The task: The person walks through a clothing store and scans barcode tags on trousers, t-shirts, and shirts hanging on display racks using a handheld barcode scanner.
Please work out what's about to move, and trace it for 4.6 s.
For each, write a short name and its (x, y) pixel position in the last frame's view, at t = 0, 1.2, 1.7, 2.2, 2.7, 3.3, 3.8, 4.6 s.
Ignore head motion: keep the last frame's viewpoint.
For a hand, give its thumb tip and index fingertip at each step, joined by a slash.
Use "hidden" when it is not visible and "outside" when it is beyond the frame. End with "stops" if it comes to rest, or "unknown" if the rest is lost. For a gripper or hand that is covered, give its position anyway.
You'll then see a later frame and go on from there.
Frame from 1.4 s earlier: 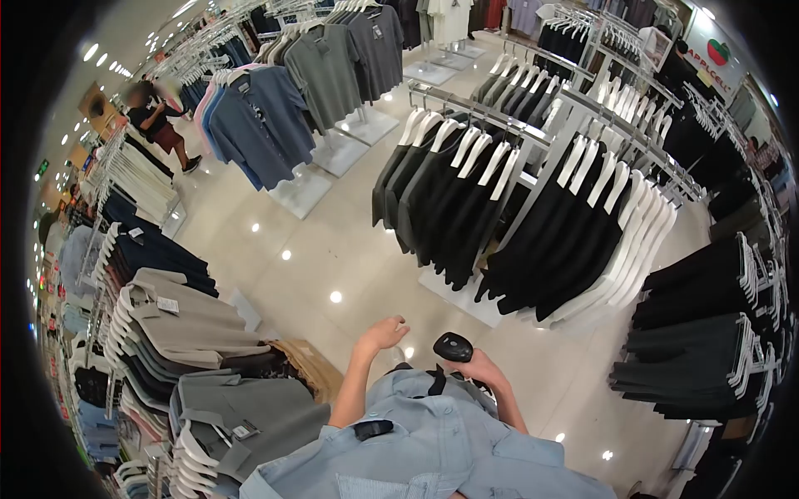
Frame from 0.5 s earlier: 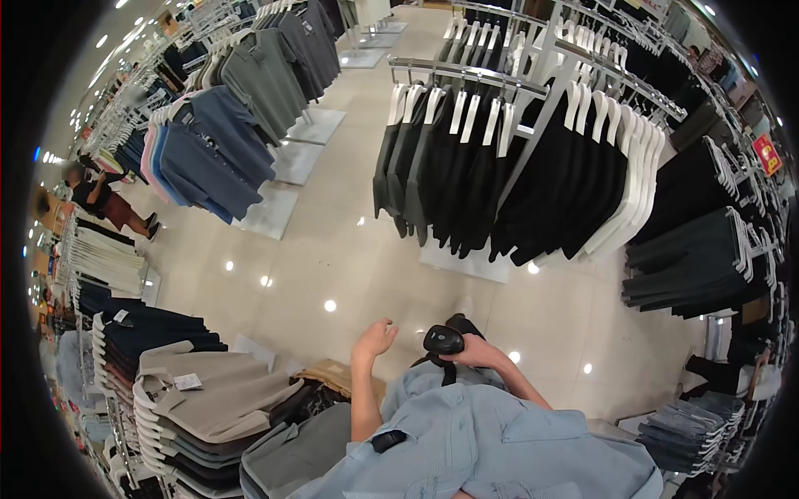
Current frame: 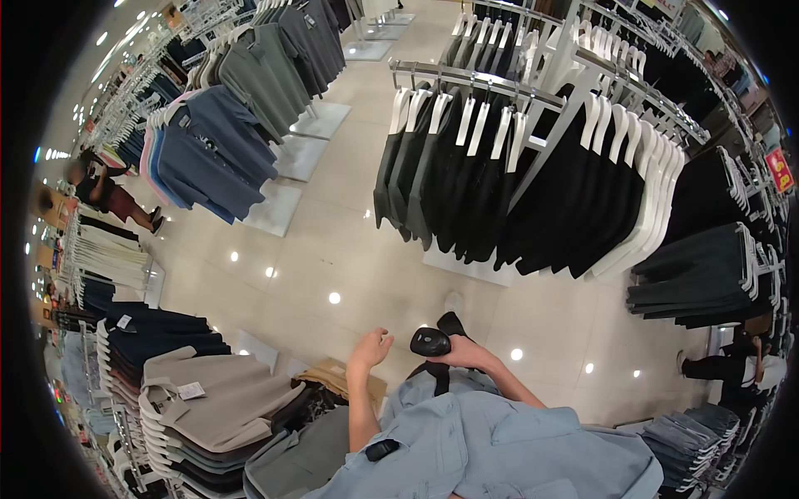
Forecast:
black handheld barcode scanner: (429, 342) (471, 259) (489, 250) (465, 237) (461, 239) (482, 240) (472, 247) (475, 250)
left hand: (392, 336)/(384, 331) (456, 183)/(445, 164) (453, 174)/(442, 167) (439, 174)/(427, 165) (439, 175)/(427, 165) (450, 175)/(437, 165) (467, 183)/(455, 172) (468, 182)/(456, 177)
right hand: (431, 361)/(433, 351) (470, 273)/(473, 274) (484, 262)/(486, 262) (461, 249)/(464, 250) (457, 251)/(463, 253) (475, 252)/(485, 260) (469, 258)/(472, 257) (471, 262)/(474, 263)

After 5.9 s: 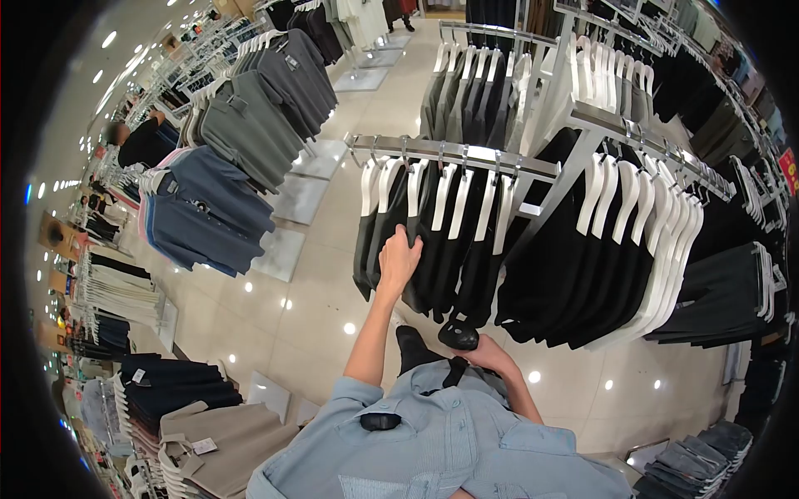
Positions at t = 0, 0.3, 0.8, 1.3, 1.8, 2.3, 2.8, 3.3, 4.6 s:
black handheld barcode scanner: (458, 337) (458, 337) (456, 342) (441, 347) (446, 340) (430, 352) (420, 357) (395, 395) (353, 449)
dark grey-green t-shirt on white hanger: (416, 231) (415, 230) (409, 268) (384, 318) (380, 319) (353, 332) (316, 337) (290, 372) (268, 455)
left hand: (417, 237)/(404, 235) (417, 234)/(404, 239) (397, 272)/(394, 269) (371, 342)/(373, 334) (357, 344)/(354, 341) (317, 362)/(310, 350) (250, 372)/(244, 357) (205, 383)/(197, 376) (221, 403)/(216, 393)
right hand: (452, 350)/(460, 351) (452, 351)/(462, 353) (451, 359)/(460, 357) (439, 363)/(444, 356) (442, 356)/(448, 350) (428, 370)/(430, 361) (415, 374)/(425, 372) (391, 412)/(403, 411) (350, 466)/(353, 453)

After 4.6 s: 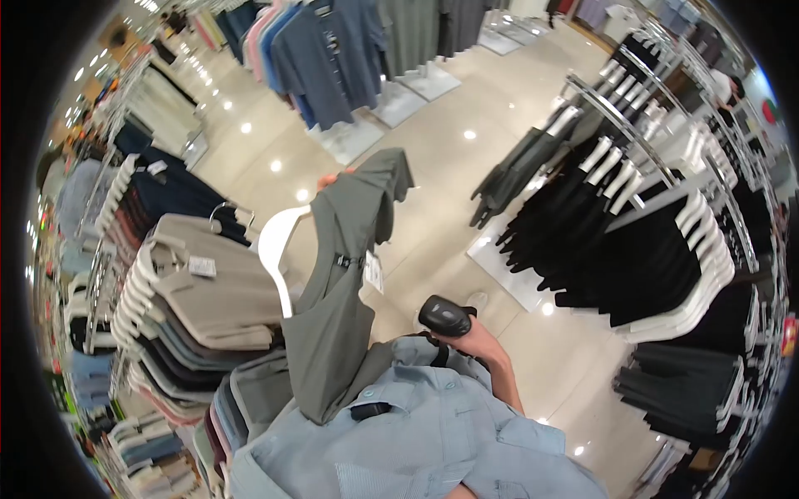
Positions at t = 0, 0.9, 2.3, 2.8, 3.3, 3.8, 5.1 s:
black handheld barcode scanner: (444, 317) (433, 319) (478, 299) (459, 309) (485, 311) (519, 290) (495, 328)
dark grey-green t-shirt on white hanger: (343, 287) (359, 298) (388, 288) (400, 291) (420, 308) (428, 303) (433, 260)
left hand: (332, 194)/(337, 177) (363, 215)/(368, 208) (363, 246)/(359, 242) (383, 260)/(384, 250) (388, 278)/(391, 265) (398, 280)/(383, 277) (435, 235)/(419, 235)
right hand: (434, 336)/(436, 324) (428, 339)/(428, 323) (463, 317)/(465, 296) (448, 340)/(446, 304) (475, 344)/(471, 311) (508, 308)/(511, 297) (486, 332)/(491, 340)

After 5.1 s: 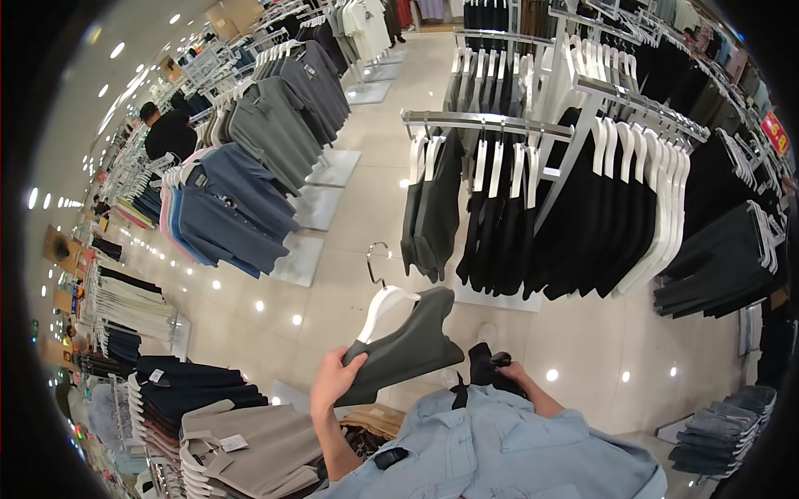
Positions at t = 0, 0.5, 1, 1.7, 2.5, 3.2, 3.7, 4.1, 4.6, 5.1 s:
black handheld barcode scanner: (501, 361) (506, 353) (516, 334) (530, 302) (473, 293) (423, 366) (395, 402) (380, 423) (340, 424) (315, 372)
dark grey-green t-shirt on white hanger: (402, 349) (408, 318) (436, 245) (442, 219) (448, 224) stops
left hand: (365, 355)/(357, 358) (405, 309)/(392, 313) (434, 225)/(417, 229) (450, 204)/(434, 208) (427, 296)/(420, 297) (439, 367)/(414, 361) (405, 403)/(384, 395) (390, 423)/(366, 416) (343, 420)/(323, 421) (318, 378)/(306, 373)
right hand: (494, 370)/(504, 373) (498, 362)/(508, 365) (510, 342)/(516, 348) (523, 309)/(528, 314) (472, 309)/(482, 307) (439, 387)/(438, 385) (420, 416)/(416, 406) (403, 441)/(401, 437) (362, 447)/(366, 446) (324, 400)/(326, 399)

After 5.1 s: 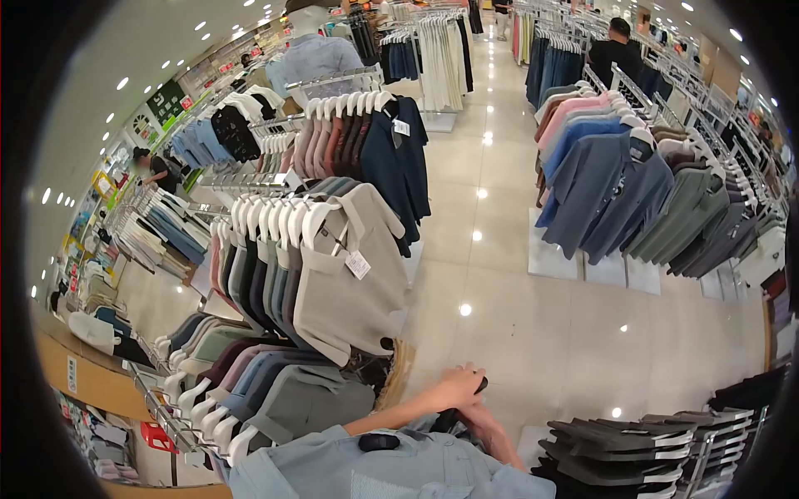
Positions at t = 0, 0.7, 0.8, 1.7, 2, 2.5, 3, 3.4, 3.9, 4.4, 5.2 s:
black handheld barcode scanner: (479, 384) (508, 351) (505, 336) (473, 268) (472, 248) (517, 217) (555, 219) (570, 216) (595, 206) (572, 172) (567, 168)
slate blue button-up shirt: (605, 193) (605, 193) (605, 193) (605, 193) (605, 193) (605, 193) (605, 193) (605, 193) (605, 193) (608, 200) (604, 218)
left hand: (475, 394)/(477, 374) (502, 361)/(509, 343) (499, 346)/(506, 328) (472, 275)/(475, 259) (473, 253)/(471, 241) (517, 218)/(517, 207) (556, 219)/(559, 210) (572, 217)/(575, 212) (591, 139)/(595, 136) (590, 138)/(590, 137) (568, 160)/(569, 163)
right hand: (448, 398)/(446, 391) (478, 353)/(475, 351) (475, 340)/(474, 338) (446, 277)/(450, 277) (447, 257)/(449, 259) (494, 226)/(492, 229) (531, 218)/(530, 221) (549, 208)/(548, 211) (584, 198)/(583, 204) (562, 166)/(560, 170) (558, 162)/(556, 167)

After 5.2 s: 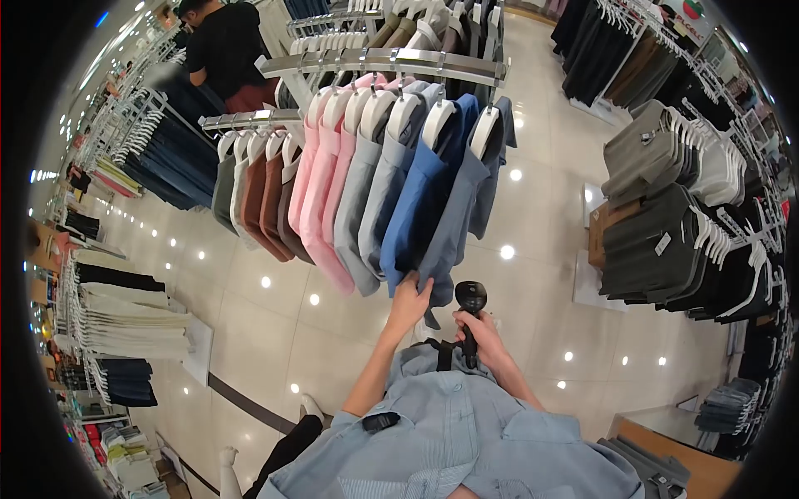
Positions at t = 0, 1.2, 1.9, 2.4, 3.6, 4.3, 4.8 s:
black handheld barcode scanner: (471, 299) (488, 284) (466, 295) (533, 294) (496, 268) (508, 296) (528, 294)
slate blue button-up shirt: (459, 212) (443, 213) (444, 216) (447, 243) (446, 242) (446, 236) (437, 237)
left hand: (431, 279)/(424, 272) (454, 308)/(457, 298) (472, 301)/(475, 294) (479, 279)/(489, 280) (441, 291)/(450, 296) (465, 292)/(462, 296) (484, 281)/(487, 281)
right hand: (457, 313)/(460, 317) (476, 306)/(474, 300) (458, 320)/(460, 313) (517, 306)/(522, 307) (487, 278)/(484, 276) (496, 320)/(496, 305) (524, 322)/(509, 301)

